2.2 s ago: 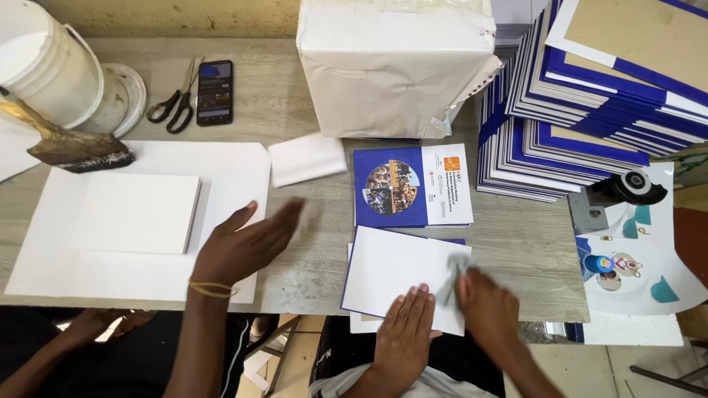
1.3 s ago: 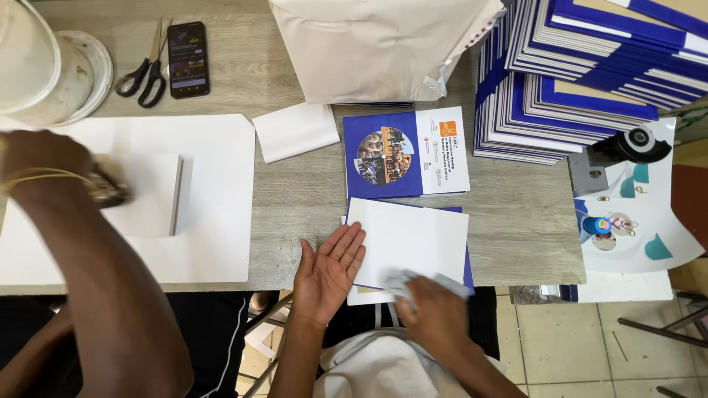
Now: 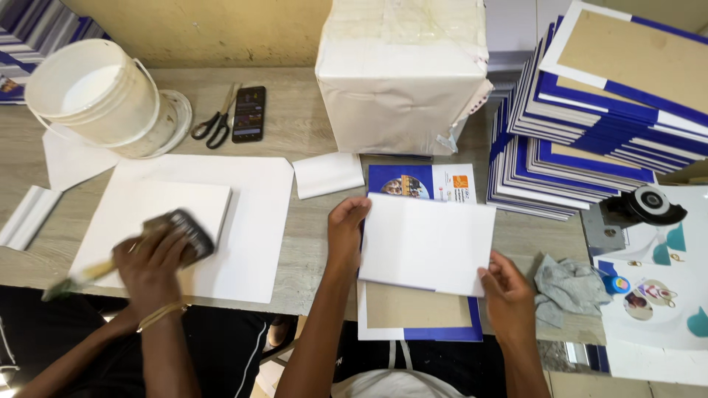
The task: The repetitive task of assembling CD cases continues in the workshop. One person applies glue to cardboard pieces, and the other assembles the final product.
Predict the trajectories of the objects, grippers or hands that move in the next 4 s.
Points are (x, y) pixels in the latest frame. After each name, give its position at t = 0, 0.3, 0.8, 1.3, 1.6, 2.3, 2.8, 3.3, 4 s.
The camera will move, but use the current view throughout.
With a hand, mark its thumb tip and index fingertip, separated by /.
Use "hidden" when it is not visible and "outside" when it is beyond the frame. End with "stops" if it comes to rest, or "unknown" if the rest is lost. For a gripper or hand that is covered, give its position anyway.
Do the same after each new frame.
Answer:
blue and white cover board: (426, 244) (427, 201) stops
blue and white cover board: (419, 312) (419, 312) (419, 312) (419, 312) (419, 312) (415, 299) (425, 311) (436, 335) (504, 370)
white paper liner sheet: (327, 175) (330, 173) (330, 212) (385, 340) (401, 324) (415, 302) (423, 310) (430, 324) (432, 352)
left hand: (369, 204)/(370, 207) (339, 159)/(337, 146) (317, 205)/(329, 212) (377, 314)/(372, 308) (345, 276)/(339, 280) (365, 273)/(355, 262) (366, 275)/(365, 260) (365, 275)/(369, 268) (346, 299)/(349, 287)
right hand: (482, 272)/(488, 251) (482, 242)/(490, 233) (461, 274)/(458, 266) (412, 325)/(412, 322) (473, 313)/(482, 316) (464, 268)/(468, 251) (487, 274)/(487, 264) (503, 286)/(510, 288) (522, 313)/(516, 314)

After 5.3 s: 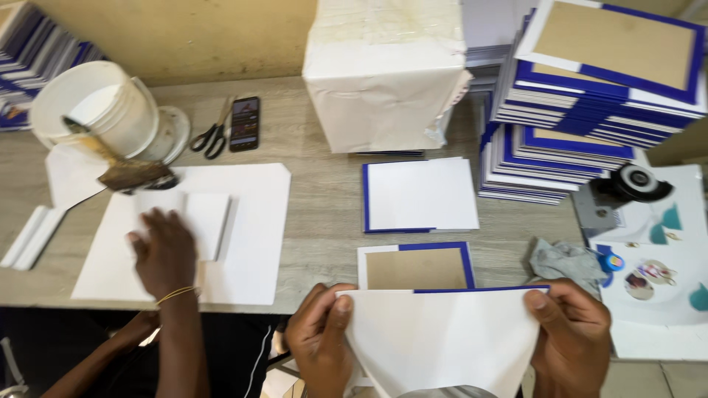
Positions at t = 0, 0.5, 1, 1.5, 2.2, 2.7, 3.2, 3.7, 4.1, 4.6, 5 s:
grey wiping cloth: (566, 263) (566, 263) (566, 263) (566, 263) (566, 263) (442, 290) (354, 324) (366, 355) (426, 295) (434, 321) (484, 258)
blue and white cover board: (440, 337) (465, 330) (435, 264) (436, 253) (426, 287) (420, 284) (419, 285) (416, 282) (408, 280) (414, 270) (419, 275)
white paper liner sheet: (440, 341) (441, 335) (417, 267) (431, 252) (426, 289) (427, 286) (431, 291) (431, 286) stops
left hand: (346, 298)/(360, 295) (348, 291)/(362, 294) (354, 275)/(355, 264) (353, 283)/(375, 283) (364, 309)/(364, 278) (464, 362)/(466, 318) (467, 356)/(474, 322) (466, 338)/(470, 312) (366, 292)/(378, 268) (357, 278)/(373, 259) (414, 332)/(407, 268)
right hand: (531, 293)/(534, 302) (531, 289)/(531, 296) (502, 298)/(487, 304) (494, 293)/(485, 302) (548, 284)/(566, 259) (448, 289)/(433, 279) (374, 321)/(364, 328) (410, 328)/(406, 324) (435, 290)/(436, 288) (437, 332)/(437, 327) (482, 254)/(486, 256)

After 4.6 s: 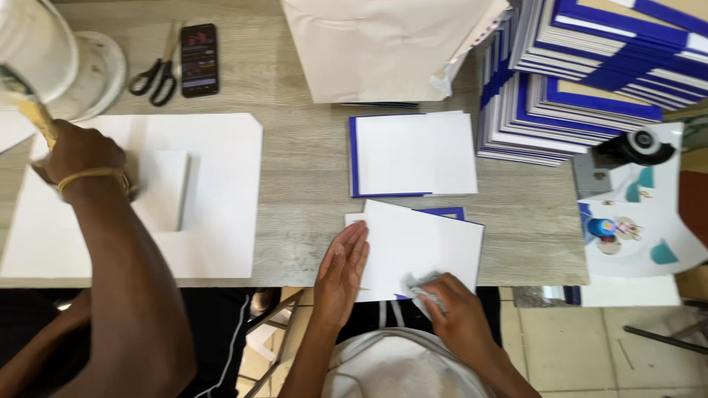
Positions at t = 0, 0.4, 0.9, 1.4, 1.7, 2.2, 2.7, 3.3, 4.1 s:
grey wiping cloth: (423, 290) (474, 221) (448, 356) (385, 213) (381, 211) (533, 233) (546, 231) stops
blue and white cover board: (420, 252) (415, 253) (414, 252) (413, 256) (415, 255) (416, 254) (412, 253) (430, 237) (413, 151)
white paper liner sheet: (420, 252) (415, 253) (414, 252) (413, 256) (415, 255) (416, 254) (412, 253) (430, 237) hidden
left hand: (340, 247)/(355, 225) (401, 300)/(393, 235) (398, 292)/(391, 235) (345, 246)/(344, 224) (359, 249)/(345, 220) (353, 243)/(351, 221) (369, 223)/(358, 202) (369, 204)/(367, 182) (358, 144)/(337, 144)
right hand: (422, 297)/(422, 292) (469, 216)/(472, 217) (434, 354)/(435, 354) (369, 242)/(363, 220) (388, 242)/(367, 218) (527, 224)/(548, 215) (569, 213)/(607, 245) (514, 222)/(503, 220) (450, 165)/(465, 153)

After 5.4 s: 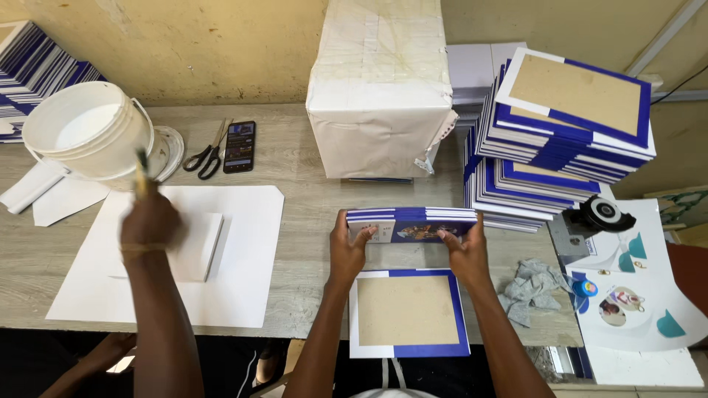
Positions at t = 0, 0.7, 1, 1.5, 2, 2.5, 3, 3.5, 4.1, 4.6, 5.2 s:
stack of printed blue and white covers: (410, 226) (412, 225) (407, 220) (411, 223) (412, 223) (400, 218) (400, 218) (397, 215) stops
left hand: (374, 226)/(365, 220) (375, 220)/(364, 212) (370, 214)/(361, 204) (363, 201)/(365, 217) (358, 205)/(362, 222) (356, 175)/(348, 192) (389, 188)/(353, 182) (398, 198)/(361, 181) (401, 215)/(365, 192) (397, 233)/(363, 203) (369, 217)/(353, 196)
right hand: (451, 240)/(468, 215) (443, 236)/(457, 224) (442, 230)/(454, 212) (465, 202)/(458, 222) (464, 202)/(460, 219) (441, 176)/(440, 191) (429, 180)/(432, 188) (424, 187)/(420, 190) (424, 189)/(431, 205) (408, 188)/(422, 213) (429, 247)/(446, 267)

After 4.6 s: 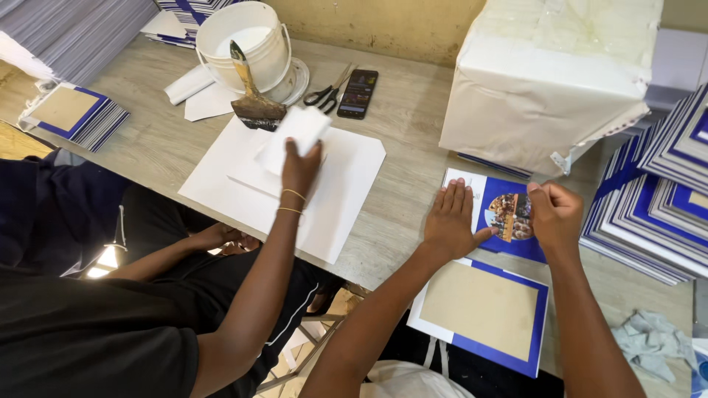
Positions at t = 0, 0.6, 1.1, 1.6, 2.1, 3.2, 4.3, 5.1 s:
blue and white cover board: (479, 313) (479, 313) (479, 313) (479, 313) (479, 313) (479, 313) (476, 307) (492, 320)
white paper liner sheet: hidden (394, 174) (399, 171) (402, 187) (459, 330) (451, 334) (477, 311) (493, 325)
left hand: (496, 229)/(468, 186) (470, 203)/(460, 177) (395, 149)/(388, 143) (395, 162)/(397, 165) (455, 293)/(452, 291) (444, 304)/(438, 305) (433, 267)/(424, 258) (439, 273)/(444, 257)
right hand: (533, 185)/(540, 217) (537, 256)/(549, 284) (591, 353)/(592, 386) (593, 365)/(583, 393) (491, 319)/(495, 303) (470, 342)/(480, 337) (536, 306)/(543, 307) (572, 318)/(573, 333)

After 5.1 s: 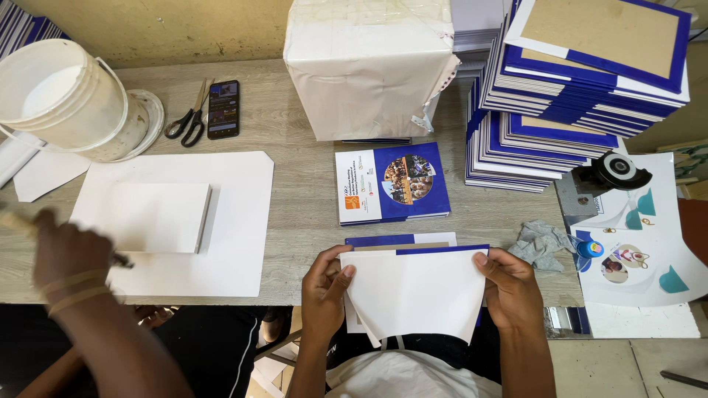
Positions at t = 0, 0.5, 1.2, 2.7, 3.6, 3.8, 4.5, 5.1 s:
grey wiping cloth: (542, 244) (542, 244) (542, 244) (542, 244) (542, 244) (529, 251) (346, 242) (423, 322)
blue and white cover board: (414, 287) (427, 306) (427, 314) (409, 278) (408, 261) (409, 274) stops
white paper liner sheet: (414, 294) (427, 312) (427, 318) (406, 280) (408, 259) (409, 274) stops
left hand: (351, 267)/(352, 249) (354, 277)/(358, 257) (343, 279)/(351, 294) (339, 269)/(337, 261) (349, 285)/(348, 261) (350, 283)/(348, 262) (448, 318)/(434, 311) (418, 302)/(423, 280)
right hand: (476, 256)/(481, 269) (501, 266)/(511, 288) (507, 272)/(512, 289) (478, 277)/(471, 288) (472, 294)/(469, 295) (506, 263)/(526, 236) (379, 254)/(354, 243) (452, 305)/(444, 295)

